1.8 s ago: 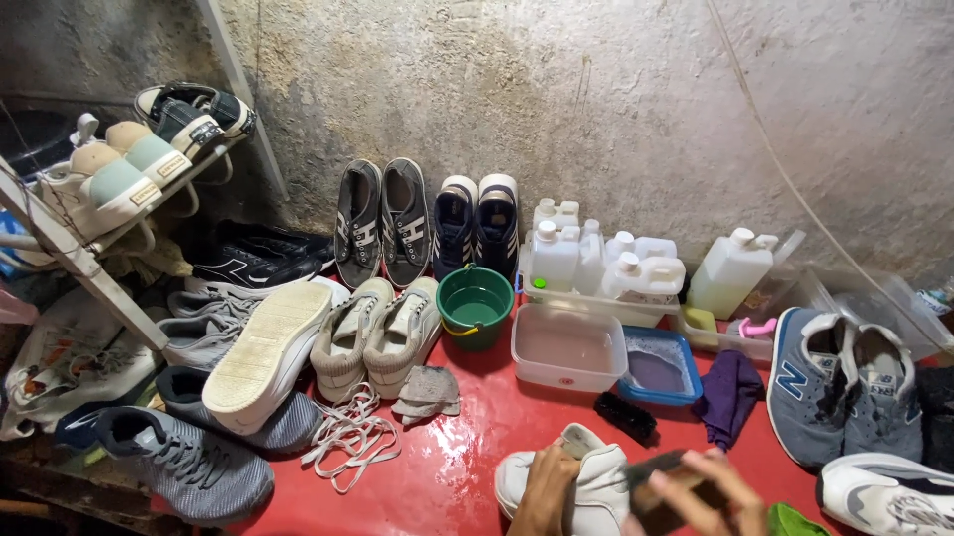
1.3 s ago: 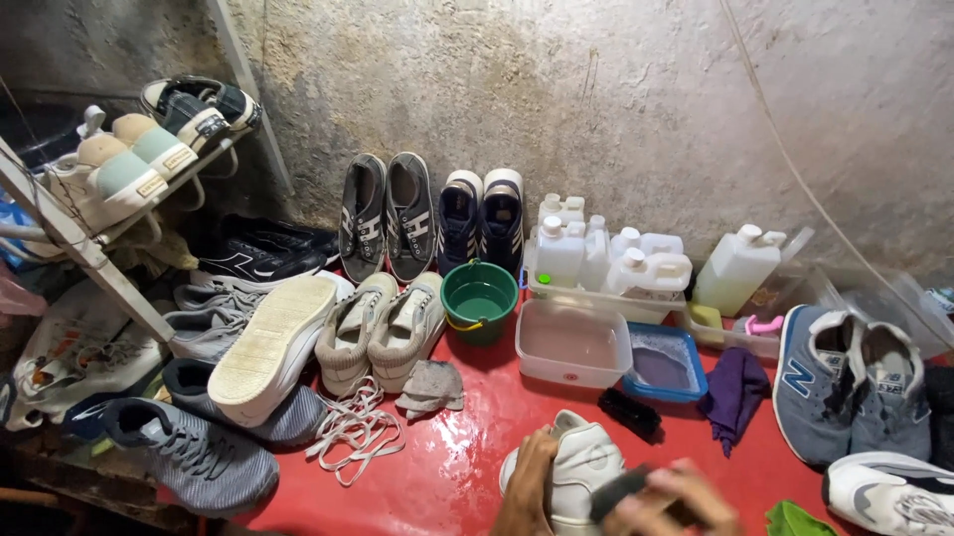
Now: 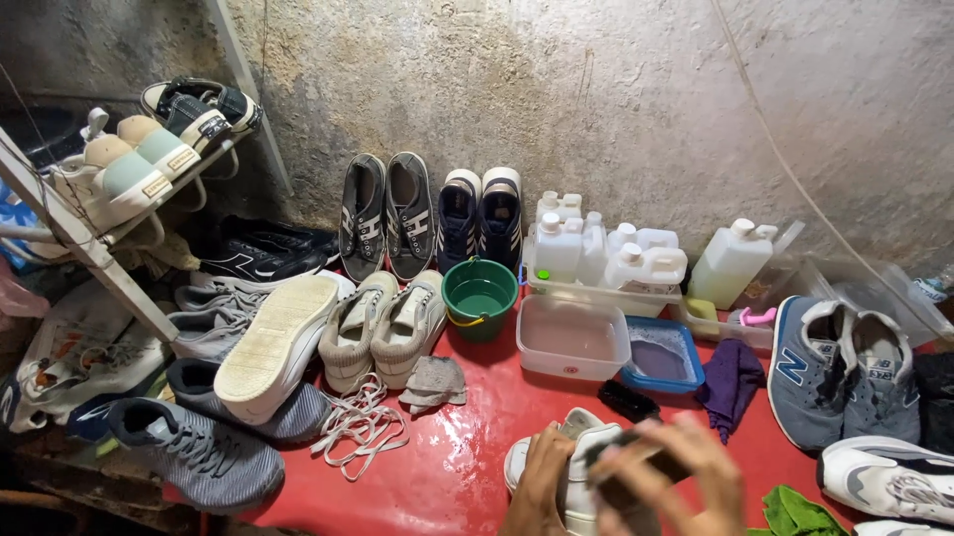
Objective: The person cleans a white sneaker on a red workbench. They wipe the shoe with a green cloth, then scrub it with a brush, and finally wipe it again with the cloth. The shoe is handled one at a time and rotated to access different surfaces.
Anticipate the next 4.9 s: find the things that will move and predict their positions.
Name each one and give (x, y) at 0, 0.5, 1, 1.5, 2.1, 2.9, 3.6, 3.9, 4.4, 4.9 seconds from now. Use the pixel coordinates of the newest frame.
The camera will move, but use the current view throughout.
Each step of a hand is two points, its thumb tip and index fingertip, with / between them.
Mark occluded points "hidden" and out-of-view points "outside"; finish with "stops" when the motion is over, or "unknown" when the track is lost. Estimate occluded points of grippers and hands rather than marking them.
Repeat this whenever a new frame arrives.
white sneaker: (578, 473) (581, 473) (578, 445) (576, 438) (575, 424) (567, 414) (569, 415) (587, 414) (583, 428) (575, 429)
wooden scrub brush: (638, 462) (643, 445) (635, 424) (641, 434) (618, 452) (598, 448) (633, 423) (610, 455) (620, 437) (629, 428)
left hand: (596, 492)/(591, 453) (608, 505)/(584, 437) (601, 496)/(579, 410) (606, 483)/(581, 405) (604, 482)/(573, 413) (600, 479)/(568, 410) (591, 461)/(569, 407) (610, 479)/(592, 406) (622, 484)/(588, 394) (609, 480)/(576, 412)
right hand: (597, 494)/(609, 450) (603, 467)/(612, 434) (593, 450)/(605, 405) (598, 455)/(610, 413) (585, 474)/(596, 429) (574, 474)/(585, 425) (584, 454)/(605, 408) (582, 474)/(591, 420) (594, 460)/(602, 413) (602, 452)/(613, 406)

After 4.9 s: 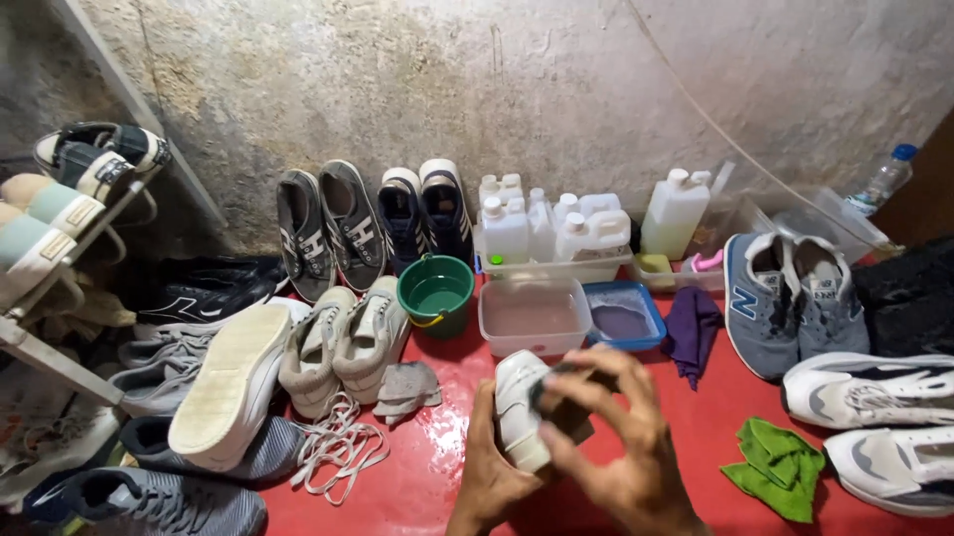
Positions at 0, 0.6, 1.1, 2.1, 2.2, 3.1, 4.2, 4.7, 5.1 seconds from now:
white sneaker: (525, 409) (517, 415) (518, 422) (529, 432) (527, 428) (531, 441) (527, 416) (527, 409) (536, 415)
wooden scrub brush: (571, 398) (557, 389) (566, 377) (570, 376) (550, 412) (588, 384) (546, 427) (555, 433) (601, 396)
left hand: (563, 452)/(525, 391) (562, 455)/(515, 386) (557, 469)/(514, 395) (569, 488)/(534, 388) (555, 472)/(533, 386) (557, 480)/(544, 401) (552, 463)/(529, 401) (563, 457)/(528, 407) (566, 456)/(526, 404)
right hand: (550, 427)/(552, 380) (557, 409)/(548, 371) (543, 418)/(545, 373) (541, 429)/(539, 384) (531, 445)/(528, 397) (551, 427)/(546, 385) (534, 448)/(529, 404) (540, 449)/(530, 410) (557, 436)/(558, 395)

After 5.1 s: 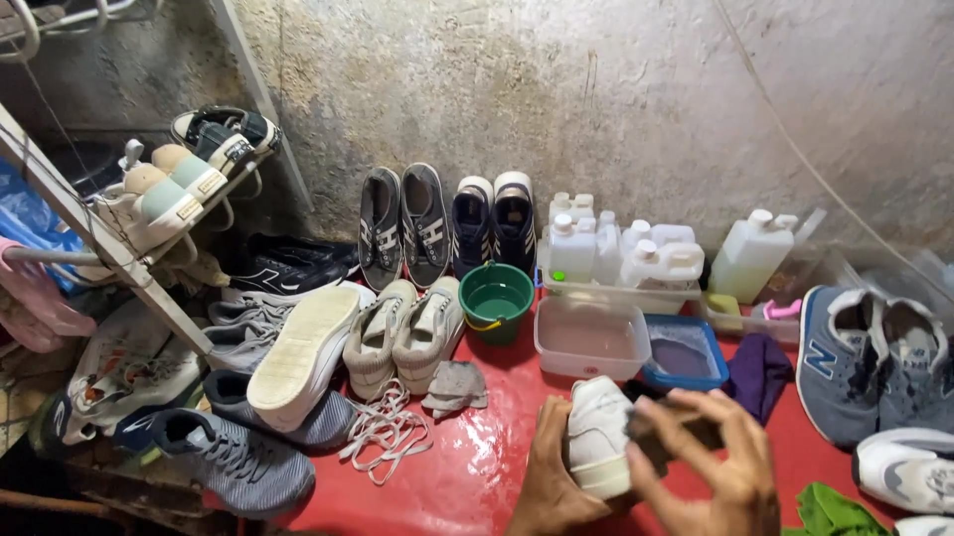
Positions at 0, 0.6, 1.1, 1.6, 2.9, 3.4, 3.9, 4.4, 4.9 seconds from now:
white sneaker: (599, 436) (589, 429) (586, 432) (586, 433) (616, 468) (620, 473) (620, 475) (617, 464) (609, 462)
wooden scrub brush: (674, 427) (629, 460) (631, 459) (633, 452) (668, 446) (677, 456) (672, 444) (672, 434) (662, 433)
left hand: (627, 483)/(590, 424) (624, 488)/(582, 423) (624, 483)/(581, 424) (624, 489)/(584, 421) (655, 510)/(627, 440) (659, 519)/(633, 447) (655, 519)/(630, 446) (647, 504)/(618, 440) (641, 502)/(610, 436)
right hand: (622, 460)/(630, 419) (618, 480)/(626, 435) (616, 483)/(620, 435) (619, 472)/(618, 428) (642, 464)/(632, 420) (647, 471)/(637, 428) (642, 463)/(636, 421) (638, 459)/(638, 411) (623, 462)/(624, 423)

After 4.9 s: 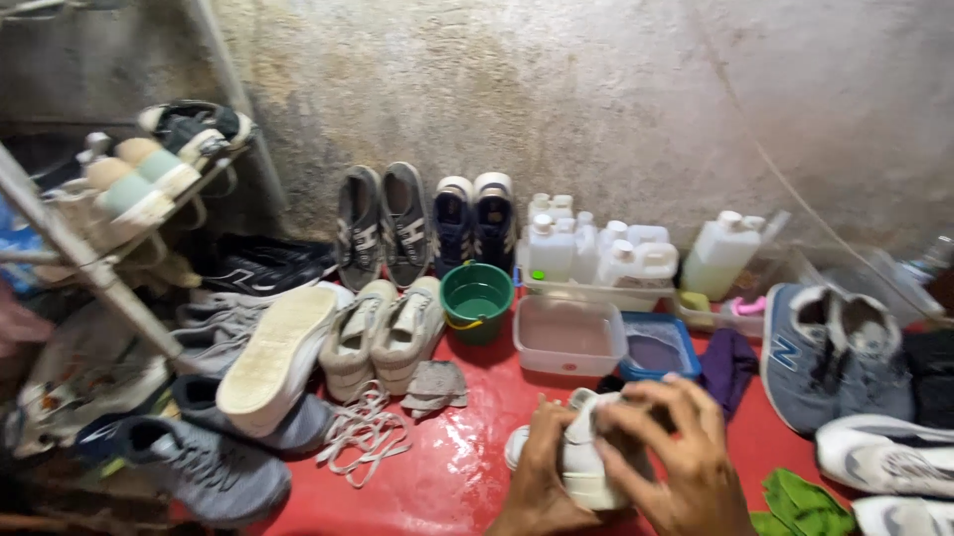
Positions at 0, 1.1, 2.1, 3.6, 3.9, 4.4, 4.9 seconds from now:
white sneaker: (587, 451) (585, 418) (566, 429) (549, 430) (557, 433) (566, 425) (574, 431)
wooden scrub brush: (638, 421) (608, 467) (627, 452) (600, 393) (592, 390) (611, 383) (609, 383)
left hand: (618, 489)/(588, 426) (606, 469)/(588, 408) (580, 470)/(556, 409) (576, 469)/(543, 389) (591, 470)/(557, 386) (593, 481)/(557, 382) (599, 485)/(577, 398)
right hand: (600, 451)/(602, 413) (575, 478)/(574, 439) (583, 475)/(586, 439) (571, 418)/(566, 387) (573, 411)/(563, 384) (591, 393)/(576, 370) (575, 417)/(572, 382)

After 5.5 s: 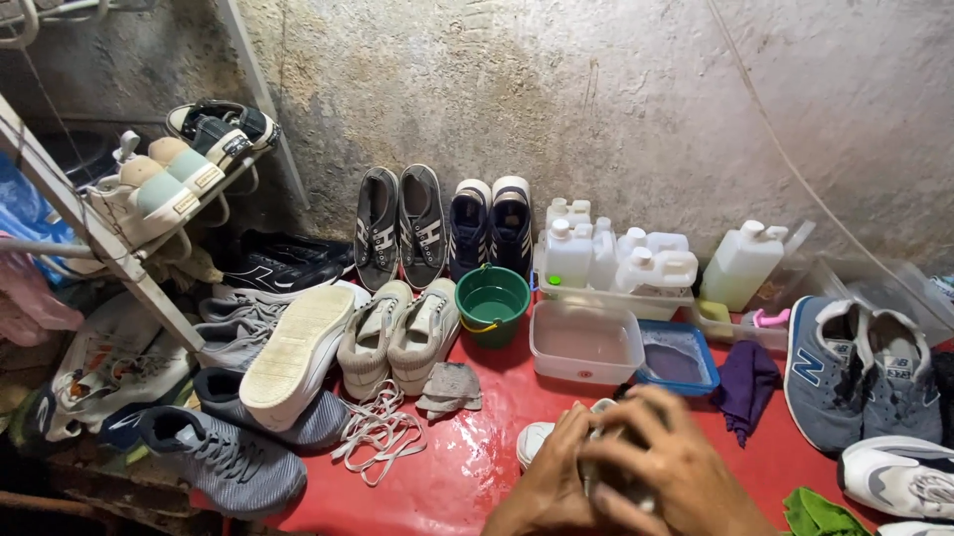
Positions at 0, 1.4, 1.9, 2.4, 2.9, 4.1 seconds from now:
white sneaker: (590, 451) (590, 460) (581, 463) (583, 461) (588, 456) (573, 434)
wooden scrub brush: (619, 462) (633, 434) (627, 434) (623, 444) (634, 426) (641, 452)
left hand: (627, 512)/(625, 433) (612, 514)/(602, 427) (606, 510)/(603, 424) (607, 508)/(605, 424) (611, 513)/(598, 422) (596, 483)/(566, 400)
right hand: (602, 480)/(589, 440) (599, 457)/(597, 420) (600, 447)/(603, 414) (594, 456)/(595, 423) (596, 451)/(601, 413) (599, 469)/(607, 437)

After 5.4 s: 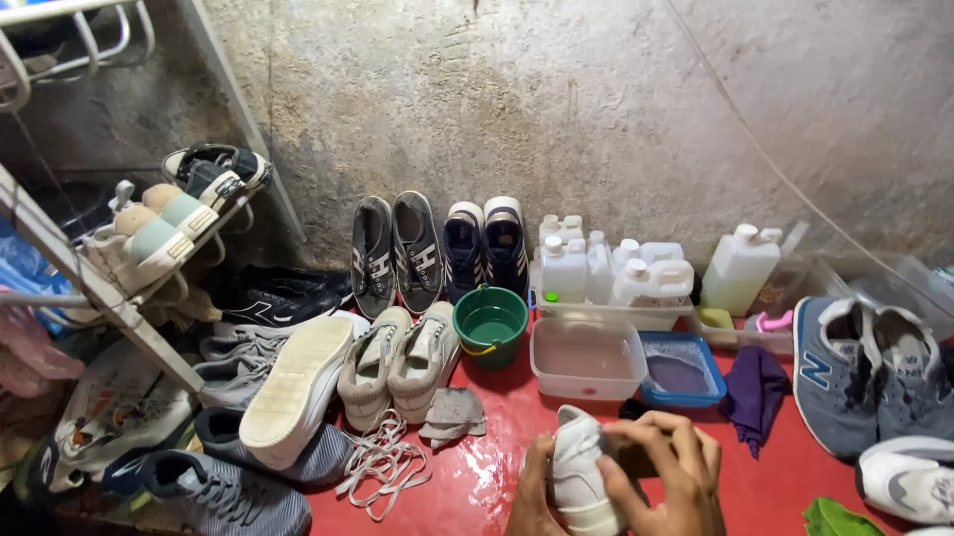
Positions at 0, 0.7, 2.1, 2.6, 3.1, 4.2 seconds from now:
white sneaker: (581, 472) (578, 462) (561, 445) (574, 449) (572, 453) (567, 454)
wooden scrub brush: (634, 451) (624, 430) (702, 480) stops
green cloth: (841, 520) (841, 520) hidden (696, 466) (616, 469) (620, 432)
left hand: (590, 472)/(560, 447) (587, 444)/(544, 434) (578, 506)/(547, 411) (588, 519)/(554, 410) (603, 524)/(567, 411) (581, 528)/(557, 411)
right hand: (593, 473)/(596, 444) (608, 433)/(593, 420) unknown

